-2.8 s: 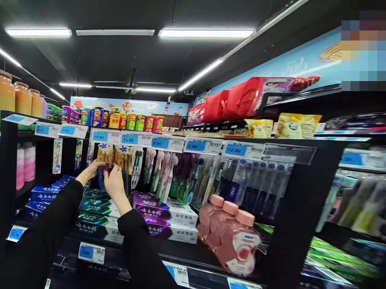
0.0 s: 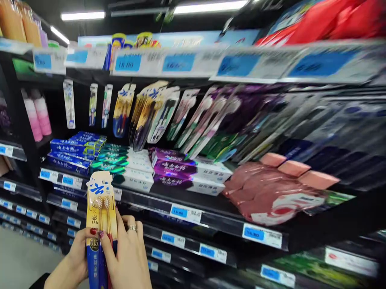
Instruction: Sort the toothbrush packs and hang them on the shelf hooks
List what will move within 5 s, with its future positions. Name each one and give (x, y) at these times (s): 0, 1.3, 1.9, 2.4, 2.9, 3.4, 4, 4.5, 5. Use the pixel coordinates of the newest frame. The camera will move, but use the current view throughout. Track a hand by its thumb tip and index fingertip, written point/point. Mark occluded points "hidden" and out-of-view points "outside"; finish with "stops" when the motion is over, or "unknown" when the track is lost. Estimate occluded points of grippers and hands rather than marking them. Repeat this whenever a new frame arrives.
bunch of yellow-blue toothbrush packs: (101, 233) (82, 275) (88, 271) (88, 266) (95, 271) (102, 275) (96, 258) stops
yellow-blue twin toothbrush pack: hidden (135, 287) (137, 288) (139, 252) (129, 280) (117, 269) hidden hidden hidden
yellow-blue twin toothbrush pack: hidden hidden hidden hidden hidden hidden (117, 269) outside (138, 268)
left hand: (99, 230)/(109, 227) (86, 260)/(97, 259) (91, 260)/(106, 251) (87, 257)/(105, 245) unknown
right hand: (106, 229)/(112, 207) (150, 288)/(124, 280) outside/(126, 269) (130, 281)/(133, 251) (138, 274)/(135, 257) (121, 275)/(123, 261) (123, 268)/(126, 261) (155, 281)/(145, 274) (143, 269)/(148, 265)

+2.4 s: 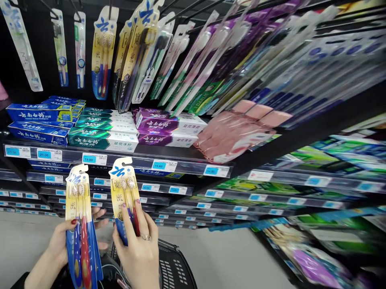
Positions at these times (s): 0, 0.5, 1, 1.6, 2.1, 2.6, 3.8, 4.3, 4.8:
bunch of yellow-blue toothbrush packs: (81, 229) (89, 230) (96, 230) (88, 219) (89, 221) (89, 219) (92, 227) (99, 228) (92, 216)
yellow-blue twin toothbrush pack: (128, 205) (120, 227) (109, 222) hidden hidden hidden hidden hidden hidden
yellow-blue twin toothbrush pack: hidden hidden hidden (108, 222) (149, 227) (127, 216) (110, 208) (113, 213) hidden
right hand: (121, 227)/(122, 206) (128, 220)/(123, 208) (113, 225)/(113, 214) (114, 220)/(116, 213) (141, 221)/(133, 218) (132, 215)/(135, 211) (115, 214)/(113, 213) (116, 230)/(117, 222) (103, 250)/(99, 214)

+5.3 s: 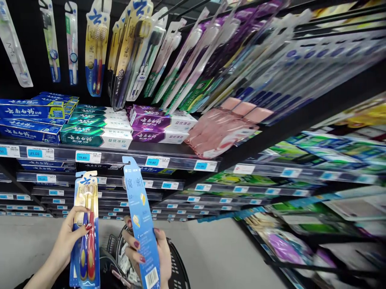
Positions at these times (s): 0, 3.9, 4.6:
bunch of yellow-blue toothbrush packs: (85, 230) hidden (40, 272)
yellow-blue twin toothbrush pack: hidden (80, 221) (65, 243)
right hand: (154, 225)/(133, 224) (98, 191)/(61, 187) (54, 266)/(80, 234)

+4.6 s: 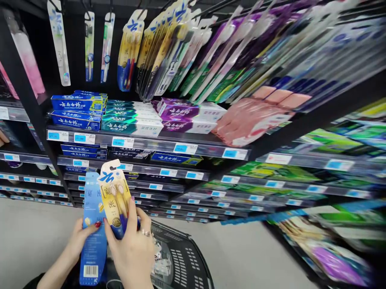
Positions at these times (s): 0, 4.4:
right hand: (111, 220)/(128, 198) (149, 178)/(114, 175)

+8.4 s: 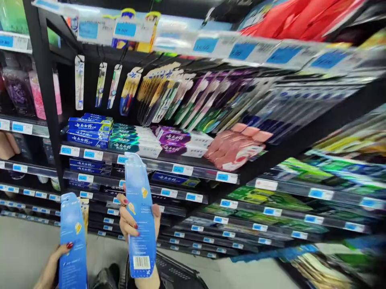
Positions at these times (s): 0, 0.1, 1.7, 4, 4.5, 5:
bunch of yellow-blue toothbrush packs: (73, 241) (75, 248) hidden (84, 251) (92, 256) (92, 255)
yellow-blue twin toothbrush pack: (140, 217) (137, 221) (129, 93) (135, 94) stops
yellow-blue twin toothbrush pack: hidden hidden hidden (106, 231) (118, 246) (125, 252)
right hand: (154, 203)/(128, 192) (150, 210)/(124, 197) (121, 90)/(129, 85) (98, 247)/(113, 211) (117, 249)/(114, 225) (135, 234)/(114, 230)

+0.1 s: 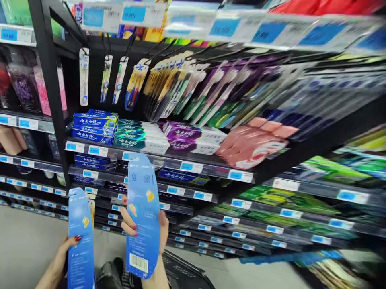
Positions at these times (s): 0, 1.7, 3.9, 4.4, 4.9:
bunch of yellow-blue toothbrush packs: (81, 239) hidden (90, 243) (98, 248) (98, 246)
yellow-blue twin toothbrush pack: (143, 217) (136, 86) (142, 86) stops
yellow-blue twin toothbrush pack: hidden hidden (112, 225) (124, 240) (131, 246)
right hand: (157, 206)/(130, 192) (128, 82)/(136, 77) (104, 240)/(119, 205) (122, 242)/(119, 219) (141, 229)/(120, 224)

